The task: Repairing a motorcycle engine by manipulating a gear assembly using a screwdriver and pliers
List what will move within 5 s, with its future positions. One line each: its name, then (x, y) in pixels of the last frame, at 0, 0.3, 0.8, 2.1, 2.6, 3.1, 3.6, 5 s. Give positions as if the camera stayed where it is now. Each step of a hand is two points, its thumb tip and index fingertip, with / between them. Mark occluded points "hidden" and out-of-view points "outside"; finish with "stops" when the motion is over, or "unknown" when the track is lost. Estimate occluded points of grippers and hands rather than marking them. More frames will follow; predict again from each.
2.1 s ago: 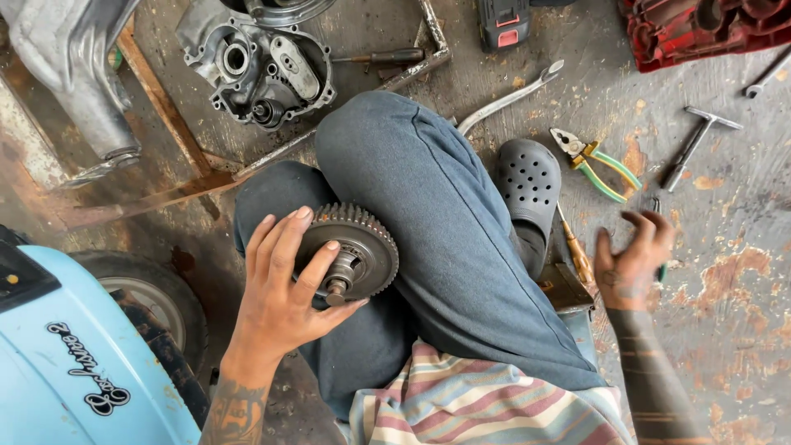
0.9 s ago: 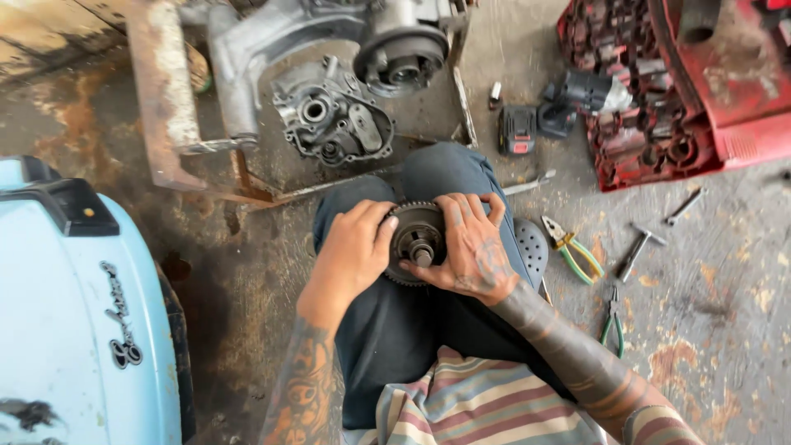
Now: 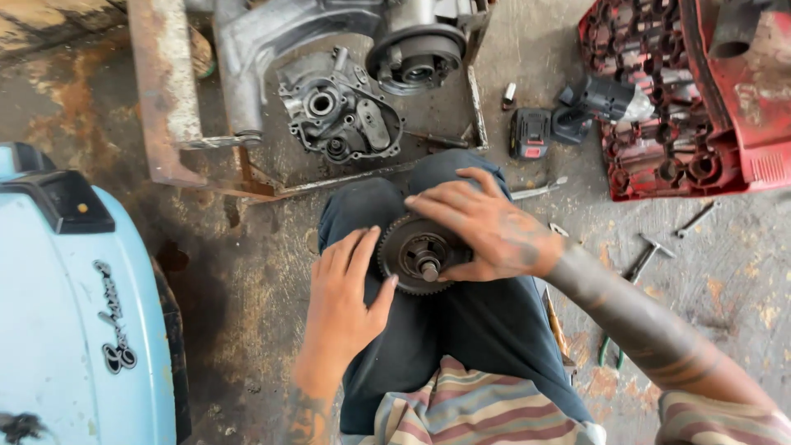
steel gear assembly on shaft: (419, 255) (425, 259) (426, 259) (429, 256) (428, 268) (438, 281) (457, 310) (443, 240)
wooden-handled screwdriver: (555, 324) (555, 324) (551, 324) (501, 301) (510, 312) (516, 328) (643, 384) (522, 269)
left hand: (396, 278)/(381, 227) (417, 310)/(401, 227) (427, 300)/(405, 233) (432, 295)/(412, 239) (432, 314)/(423, 254) (430, 322)/(439, 254) (462, 348)/(444, 291) (452, 299)/(420, 201)
right hand: (442, 279)/(416, 203) (560, 281)/(572, 266) (550, 324)/(554, 316) (504, 311)/(488, 295) (523, 317)/(501, 301) (519, 334)/(502, 318) (643, 372)/(630, 345) (536, 300)/(498, 242)

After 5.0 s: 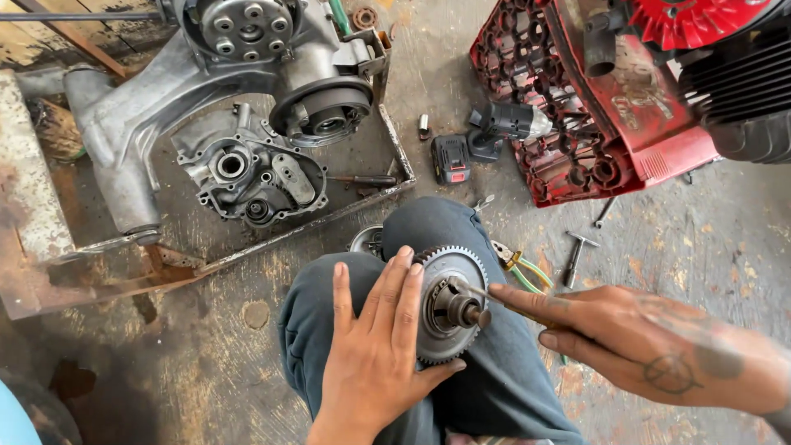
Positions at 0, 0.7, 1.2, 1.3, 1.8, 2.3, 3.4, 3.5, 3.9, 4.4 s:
steel gear assembly on shaft: (447, 304) (446, 304) (438, 301) (437, 302) (437, 298) (435, 298) (429, 296) (432, 295) stops
wooden-handled screwdriver: (531, 315) (515, 307) (500, 318) (500, 321) (498, 322) (493, 324) (492, 328) stops
left hand: (469, 362)/(416, 270) (457, 354)/(418, 274) (448, 351)/(410, 268) (448, 349)/(411, 267) (446, 341)/(414, 265) (451, 336)/(409, 263) (435, 355)/(440, 273) (438, 355)/(440, 267) (446, 331)/(452, 277) (469, 322)/(455, 281)
right hand: (555, 346)/(501, 293) (554, 330)/(495, 291) (560, 368)/(489, 305) (556, 371)/(491, 305) (534, 369)/(491, 312) (523, 377)/(489, 312) (502, 371)/(481, 311) (503, 369)/(479, 312) (508, 369)/(479, 313) (516, 375)/(478, 316)

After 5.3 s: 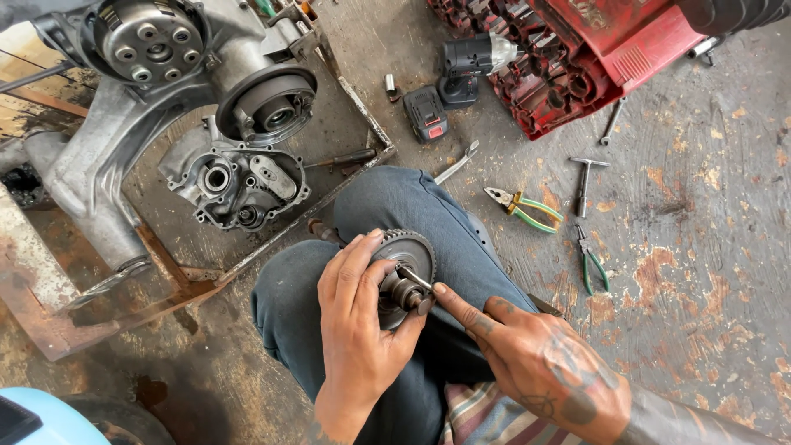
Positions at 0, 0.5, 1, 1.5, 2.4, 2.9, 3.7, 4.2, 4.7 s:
wooden-handled screwdriver: (457, 303) (454, 301) (452, 299) (451, 301) (454, 302) (460, 313) (458, 311) (462, 320) (480, 341)
left hand: (424, 301)/(397, 265) (422, 299)/(394, 263) (421, 297)/(396, 260) (420, 296)/(394, 255) (426, 307)/(384, 254) (512, 418)/(494, 326) (534, 403)/(502, 330) (542, 402)/(522, 337) (533, 408)/(515, 332)
right hand: (483, 341)/(441, 288) (496, 340)/(442, 284) (478, 331)/(437, 285) (472, 334)/(433, 286) (471, 337)/(436, 285) (477, 343)/(444, 290) (468, 350)/(431, 290) (475, 353)/(441, 297) (533, 203)/(545, 179)

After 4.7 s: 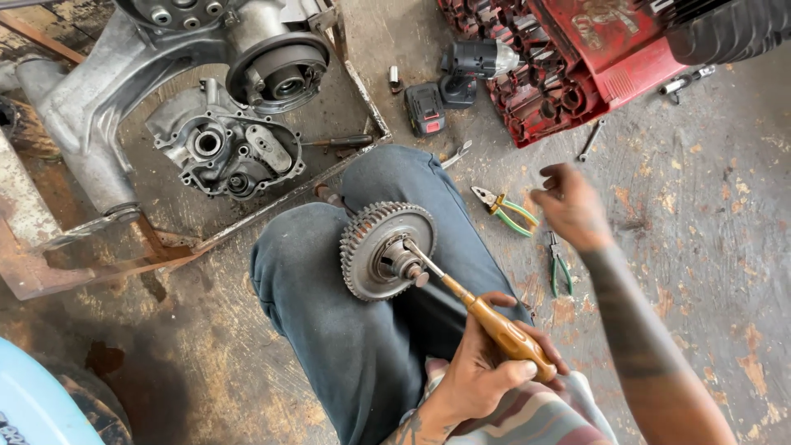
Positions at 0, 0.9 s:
green and yellow combination pliers: (504, 210) (524, 200)
left hand: (525, 373)/(512, 303) (519, 370)/(506, 318)
right hand: (532, 195)/(544, 175) (539, 221)/(520, 206)

